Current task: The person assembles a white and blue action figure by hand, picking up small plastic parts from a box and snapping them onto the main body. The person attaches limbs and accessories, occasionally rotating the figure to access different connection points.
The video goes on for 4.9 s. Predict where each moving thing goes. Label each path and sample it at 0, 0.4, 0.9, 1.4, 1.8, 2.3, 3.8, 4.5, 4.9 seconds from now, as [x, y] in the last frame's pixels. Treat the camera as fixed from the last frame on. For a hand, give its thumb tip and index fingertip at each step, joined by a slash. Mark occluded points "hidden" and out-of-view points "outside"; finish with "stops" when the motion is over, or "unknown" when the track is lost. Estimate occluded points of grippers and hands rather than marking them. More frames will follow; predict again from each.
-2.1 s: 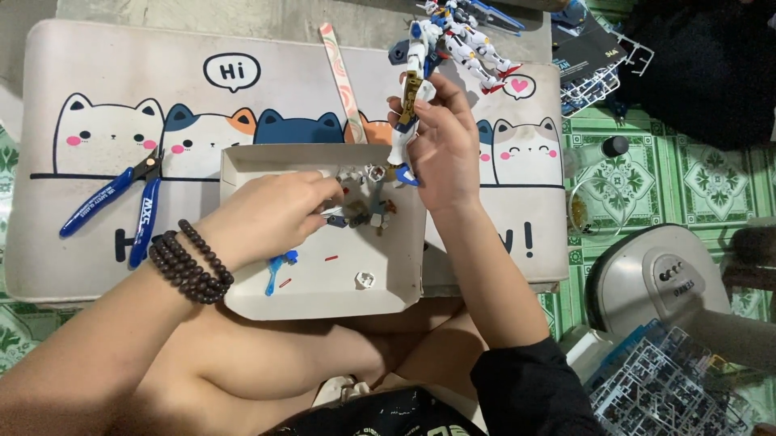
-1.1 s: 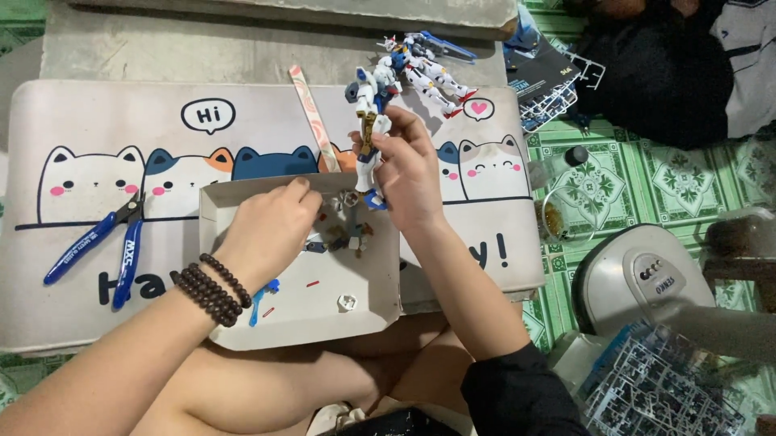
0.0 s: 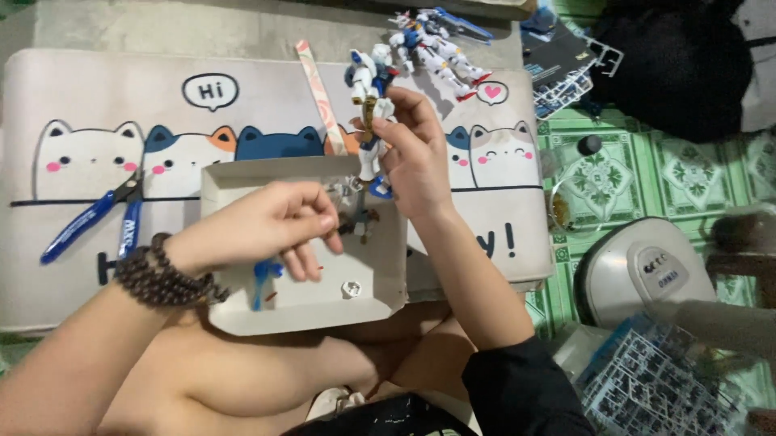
white and blue action figure with gold joints: [370, 111] [368, 115] [345, 129] [326, 148] [321, 150] [318, 146] [322, 142] [329, 150] [324, 155]
left hand: [328, 225]/[332, 230] [328, 215]/[341, 214] [319, 176]/[322, 160] [317, 165]/[309, 147] [311, 159]/[305, 137] [298, 160]/[305, 144] [293, 150]/[302, 148] [309, 157]/[307, 154] [301, 153]/[303, 149]
right hand: [383, 128]/[388, 91] [380, 125]/[387, 95] [356, 147]/[363, 106] [335, 164]/[339, 121] [327, 172]/[333, 125] [328, 169]/[332, 126] [330, 161]/[335, 121] [340, 153]/[331, 122] [343, 161]/[338, 127]

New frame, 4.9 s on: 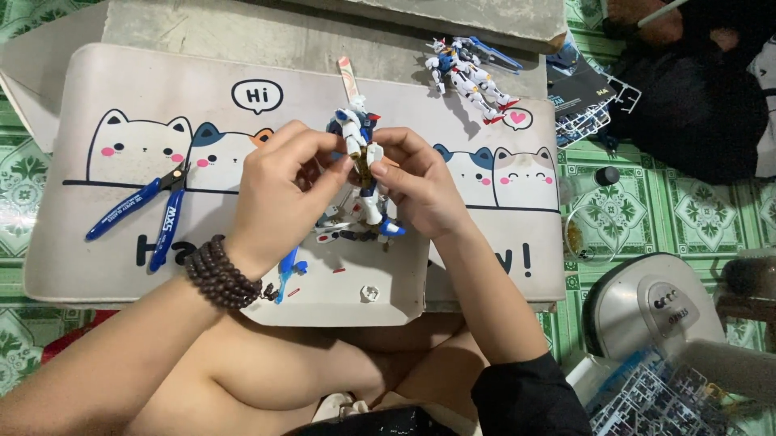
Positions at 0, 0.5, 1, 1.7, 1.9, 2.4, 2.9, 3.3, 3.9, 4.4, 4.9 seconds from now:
white and blue action figure with gold joints: [363, 161] [360, 164] [361, 164] [394, 133] [377, 154] [391, 153] [390, 157] [387, 162] [382, 166] stops
gray-blue armor piece with white tip: hidden hidden hidden [345, 200] [342, 181] [359, 159] [355, 159] [354, 154] [350, 158] [346, 165] [347, 167]
left hand: [345, 157]/[347, 153] [341, 154]/[336, 171] [348, 152]/[332, 172] [342, 206]/[335, 206] [345, 189]/[341, 187] [318, 205]/[318, 204] [315, 216]/[325, 203] [329, 168]/[337, 147] [330, 155]/[335, 149] stops
right hand: [377, 168]/[374, 138] [370, 175]/[374, 147] [370, 176]/[375, 149] [395, 162]/[403, 116] [374, 180]/[376, 122] [371, 176]/[398, 115] [365, 179]/[394, 116] [363, 179]/[393, 120] [358, 182]/[389, 119] [355, 188]/[385, 123] [355, 188]/[384, 128]

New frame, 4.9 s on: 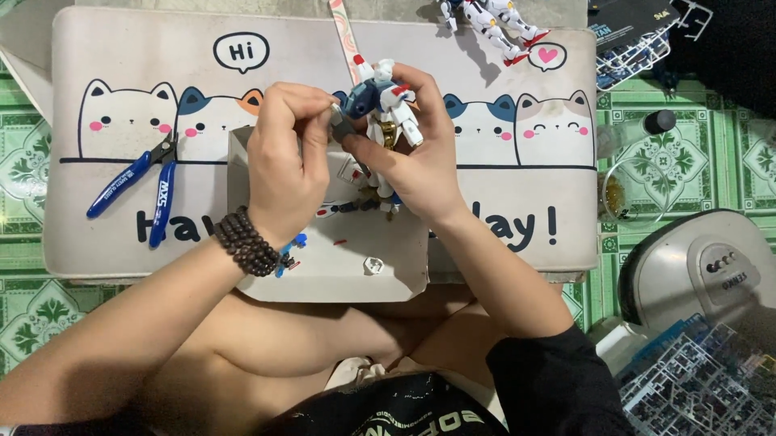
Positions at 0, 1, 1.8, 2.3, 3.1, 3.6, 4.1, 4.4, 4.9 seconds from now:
white and blue action figure with gold joints: [383, 125] [402, 131] [420, 142] [410, 129] [364, 113] [368, 111] [373, 113] [373, 113] [376, 104]
gray-blue armor piece with white tip: [341, 122] [360, 144] [367, 148] [358, 136] [343, 120] hidden hidden hidden hidden
tiny gold connector: [333, 107] [361, 136] [368, 149] [362, 130] hidden hidden hidden hidden hidden
left hand: [325, 110]/[323, 106] [351, 149]/[359, 125] [358, 151]/[354, 135] [350, 145]/[359, 110] [343, 131]/[345, 107] [345, 131]/[342, 100] [337, 143]/[342, 111] [341, 138]/[340, 105] [347, 137]/[343, 102]
right hand: [354, 148]/[384, 71] [371, 160]/[379, 74] [365, 159]/[411, 70] [365, 150]/[404, 50] [357, 144]/[391, 38] [353, 147]/[403, 39] [366, 141]/[422, 49] [363, 138]/[426, 52] [373, 136]/[428, 51]

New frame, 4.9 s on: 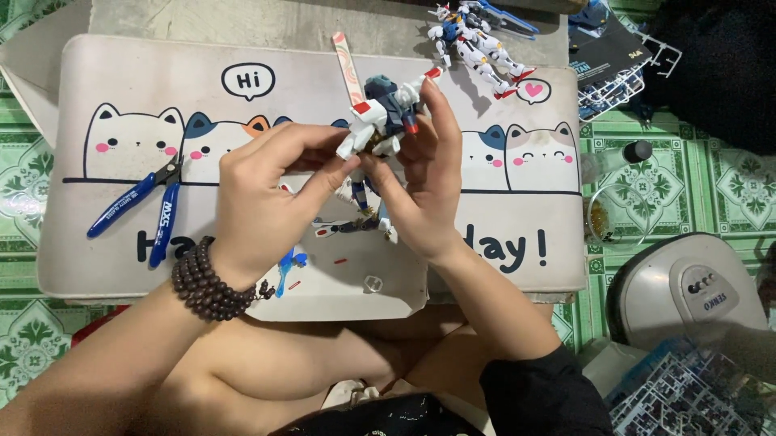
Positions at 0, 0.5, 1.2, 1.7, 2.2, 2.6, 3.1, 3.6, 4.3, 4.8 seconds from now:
white and blue action figure with gold joints: [377, 137] [377, 140] [379, 148] [379, 141] [362, 138] [362, 144] [361, 144] [365, 140] [368, 151] [370, 161]
gray-blue armor piece with white tip: hidden [347, 146] [356, 164] [346, 163] [337, 162] hidden hidden hidden [338, 142] hidden
left hand: [349, 167]/[346, 136] [345, 161]/[341, 138] [357, 177]/[354, 157] [360, 186]/[358, 156] [325, 149]/[338, 134] [336, 154]/[331, 129] [341, 159]/[337, 128] [334, 156]/[329, 131] [331, 158]/[328, 138] [340, 171]/[337, 150]
right hand: [373, 165]/[425, 89] [377, 165]/[422, 84] [386, 171]/[408, 88] [384, 163]/[408, 83] [366, 166]/[400, 79] [359, 173]/[399, 100] [358, 181]/[396, 110] [360, 181]/[403, 106] [375, 185]/[412, 75] [379, 193]/[404, 80]

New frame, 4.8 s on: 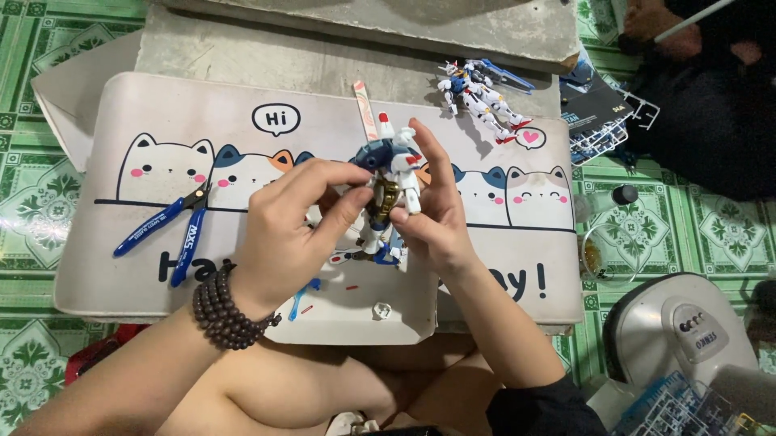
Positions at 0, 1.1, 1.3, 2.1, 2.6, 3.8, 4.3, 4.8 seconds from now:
white and blue action figure with gold joints: [388, 191] [390, 194] [387, 198] [381, 203] [385, 197] [366, 229] [357, 202] [364, 230]
left hand: [366, 199]/[365, 182] [365, 199]/[363, 189] [371, 209]/[368, 198] [363, 219]/[360, 206] [351, 210]/[357, 200] [331, 228]/[348, 197] [311, 176]/[328, 148] [313, 190]/[317, 166]
right hand: [393, 220]/[416, 126] [399, 224]/[397, 182] [394, 231]/[390, 193] [388, 240]/[383, 212] [390, 229]/[417, 191] [369, 271]/[384, 246] [498, 237]/[498, 225] [484, 237]/[480, 229]

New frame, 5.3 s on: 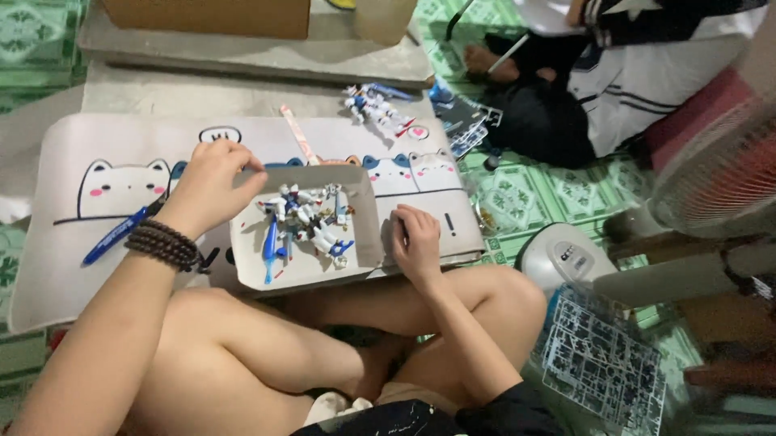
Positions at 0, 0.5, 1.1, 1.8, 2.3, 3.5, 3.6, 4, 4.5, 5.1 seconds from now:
white and blue action figure with gold joints: [308, 219] [304, 220] [311, 230] [293, 169] stops
gray-blue armor piece with white tip: [341, 205] [341, 205] [341, 205] [341, 205] hidden [354, 154] [352, 154] [345, 159] [330, 175] [336, 180]
left hand: [266, 179]/[259, 173] [292, 202]/[276, 165] [311, 214]/[303, 185] [294, 185]/[298, 178] [297, 199]/[302, 192] [332, 225]/[336, 221] [332, 227]/[334, 223] [341, 210]/[348, 209] [322, 169]/[317, 168] [322, 175]/[312, 163]
right hand: [394, 225]/[392, 214] [390, 223]/[389, 219] [396, 229]/[394, 224] [396, 220]/[396, 205] [349, 221]/[334, 219] [360, 140]/[356, 126] [354, 147]/[353, 128] [344, 157]/[343, 135] [334, 178]/[331, 157] [334, 178]/[330, 161]

